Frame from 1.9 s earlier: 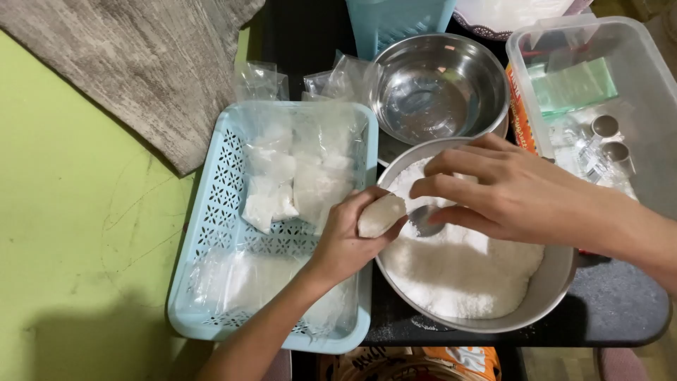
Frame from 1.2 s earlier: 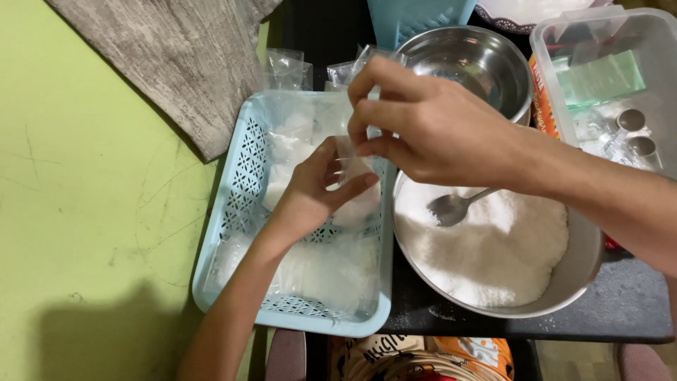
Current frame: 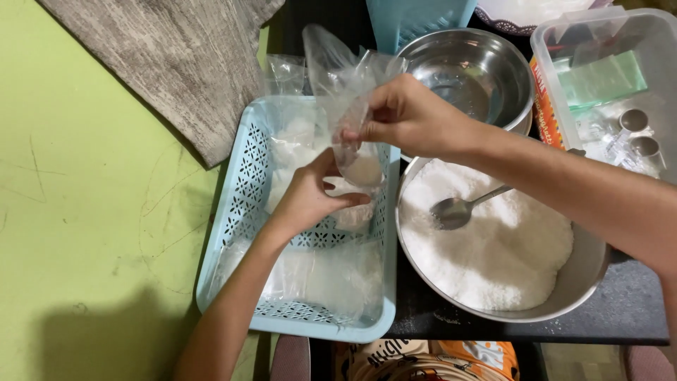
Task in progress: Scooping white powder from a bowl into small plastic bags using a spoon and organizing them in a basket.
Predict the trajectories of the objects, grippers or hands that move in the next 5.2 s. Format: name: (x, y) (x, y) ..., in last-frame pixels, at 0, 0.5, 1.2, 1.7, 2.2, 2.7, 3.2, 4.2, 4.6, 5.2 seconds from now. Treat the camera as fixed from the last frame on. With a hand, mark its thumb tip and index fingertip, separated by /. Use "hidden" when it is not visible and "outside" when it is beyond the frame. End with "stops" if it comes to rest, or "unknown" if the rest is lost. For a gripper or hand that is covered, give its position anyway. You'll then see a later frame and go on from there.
small clear bag of white powder: (361, 167) (368, 173) (361, 185) (358, 186) (366, 164) (376, 124) (410, 110) (401, 117) stops
left hand: (378, 199)/(354, 165) (387, 198)/(371, 171) (364, 176)/(372, 177) (359, 178)/(367, 180) (299, 158)/(309, 132) (339, 164)/(358, 127) (284, 112)/(307, 117) (319, 108)/(321, 110) (327, 72)/(333, 61) (312, 40)/(317, 45)
right hand: (338, 138)/(335, 138) (363, 142)/(340, 139) (361, 142)/(357, 135) (358, 156)/(354, 125) (375, 131)/(369, 140) (401, 68)/(391, 86) (422, 38)/(408, 53) (408, 47)/(404, 68) (409, 48)/(404, 70) (412, 54)/(398, 75)

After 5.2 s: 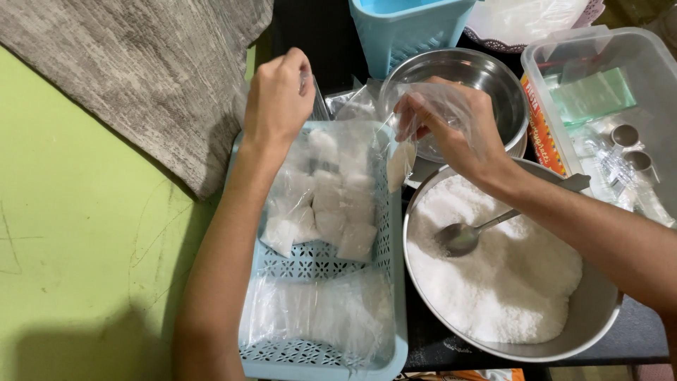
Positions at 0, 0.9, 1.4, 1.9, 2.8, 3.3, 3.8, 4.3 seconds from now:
left hand: (302, 73)/(307, 78) (273, 115)/(321, 69) (310, 102)/(301, 94) (355, 174)/(351, 165) (338, 168)/(318, 154) (335, 170)/(330, 157) (339, 168)/(341, 157) (322, 130)/(318, 121)
right hand: (412, 98)/(396, 114) (407, 102)/(395, 121) (401, 99)/(396, 123) (396, 106)/(389, 119) (389, 109)/(391, 131) (390, 111)/(385, 128) stops

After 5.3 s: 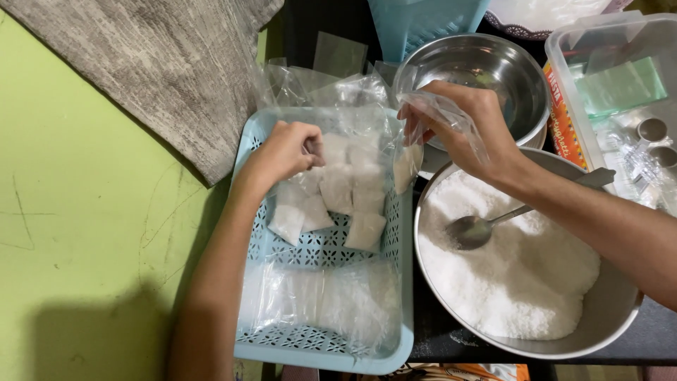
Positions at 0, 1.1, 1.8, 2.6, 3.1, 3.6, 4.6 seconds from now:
left hand: (320, 167)/(322, 162) (345, 103)/(357, 87) (377, 113)/(378, 110) (341, 220)/(344, 214) (373, 177)/(344, 131) (370, 143)/(368, 150) (356, 169)/(354, 171)
right hand: (406, 100)/(397, 112) (417, 90)/(412, 106) (415, 94)/(411, 115) (418, 102)/(409, 119) stops

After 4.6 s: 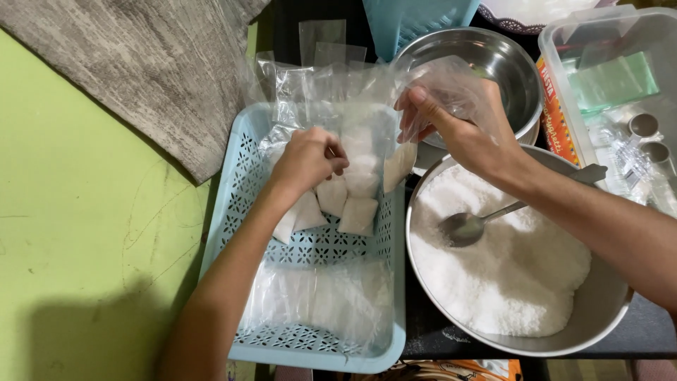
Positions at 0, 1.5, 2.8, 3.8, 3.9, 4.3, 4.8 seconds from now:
small clear bag of white powder: (400, 161) (390, 158) (309, 213) (301, 205) (308, 205) (324, 211) (324, 212)
small clear bag of white powder: (285, 225) (285, 225) (285, 225) (273, 198) (275, 198) (279, 200) (288, 200)
left hand: (347, 163)/(346, 164) (341, 152)/(348, 156) (278, 162)/(259, 145) (280, 91)/(274, 72) (266, 96)/(258, 93) (293, 174)/(269, 164) (275, 167)/(249, 184)
right hand: (411, 89)/(399, 112) (382, 160)/(392, 160) (328, 196)/(307, 201) (296, 139)/(299, 151) (298, 138)/(302, 150) (328, 123)/(336, 120) (340, 115)/(330, 126)

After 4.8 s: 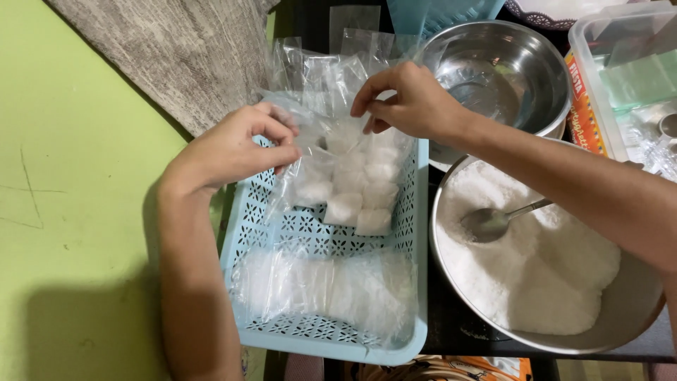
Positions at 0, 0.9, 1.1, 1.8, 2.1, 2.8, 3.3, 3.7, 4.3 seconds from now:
small clear bag of white powder: (311, 192) (303, 202) stops
left hand: (301, 157)/(276, 173) (294, 134)/(289, 105) (301, 125)/(258, 81) (296, 130)/(298, 116) (309, 152)/(318, 150) (293, 125)/(303, 124) (291, 118)/(286, 106) (274, 109)/(276, 103) (299, 118)/(297, 113)
right hand: (366, 107)/(355, 118) (369, 88)/(351, 83) (325, 107)/(316, 101) (336, 65)/(336, 73) (311, 90)/(316, 84) (288, 57)/(300, 62) (335, 97)/(333, 97) (319, 88)/(321, 88) (322, 143)/(321, 140)

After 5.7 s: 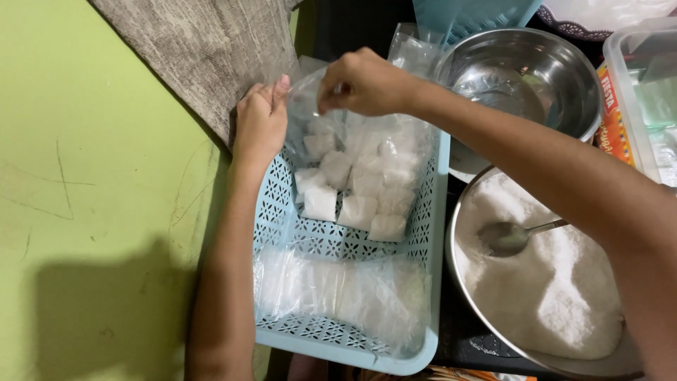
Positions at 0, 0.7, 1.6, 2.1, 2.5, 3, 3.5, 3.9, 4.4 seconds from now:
small clear bag of white powder: (319, 204) (319, 204) (319, 204) (333, 182) (333, 187) (332, 192) (332, 192) (332, 192) hidden
left hand: (285, 77)/(290, 111) (272, 95)/(268, 66) (282, 61)/(262, 45) (287, 75)/(275, 66) (347, 157)/(323, 132) (340, 113)/(344, 90) (342, 102)/(325, 85) (358, 102)/(357, 77) (424, 216)/(434, 206)
right hand: (321, 106)/(320, 111) (311, 158)/(313, 123) (322, 170)/(324, 172) (355, 98)/(358, 107) unknown

